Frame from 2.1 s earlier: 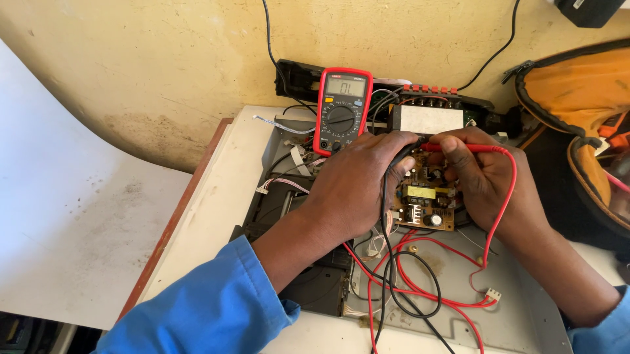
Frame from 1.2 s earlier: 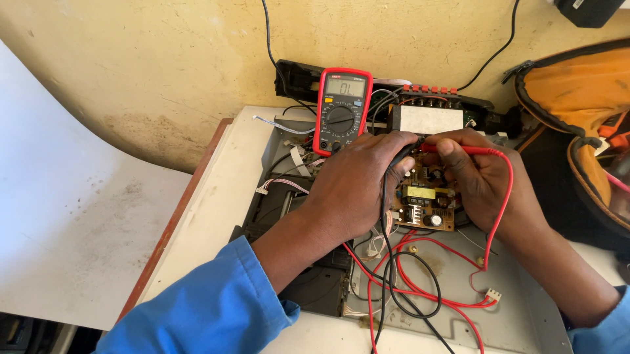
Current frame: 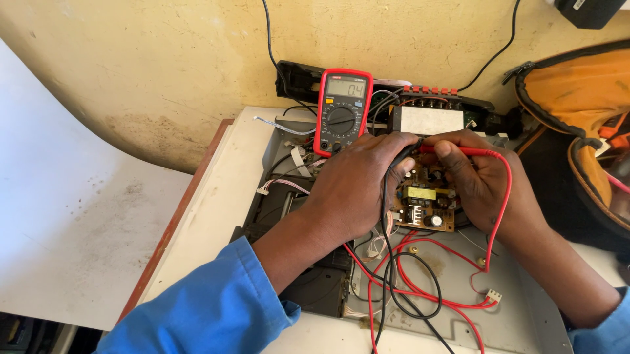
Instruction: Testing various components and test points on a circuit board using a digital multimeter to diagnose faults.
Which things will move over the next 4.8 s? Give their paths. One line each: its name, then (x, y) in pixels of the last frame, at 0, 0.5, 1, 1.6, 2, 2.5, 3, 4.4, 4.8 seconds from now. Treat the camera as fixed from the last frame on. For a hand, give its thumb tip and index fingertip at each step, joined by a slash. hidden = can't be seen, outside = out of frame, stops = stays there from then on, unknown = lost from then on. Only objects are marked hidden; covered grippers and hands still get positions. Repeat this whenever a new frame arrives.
red multimeter probe: (460, 150) (487, 141) (474, 146) stops
right hand: (440, 147)/(425, 145) (475, 126)/(462, 141) (452, 138)/(447, 150) (452, 139)/(447, 150) (453, 140)/(447, 151) (458, 137)/(446, 147) (463, 137)/(445, 144) (463, 135)/(445, 148) (457, 137)/(443, 152)

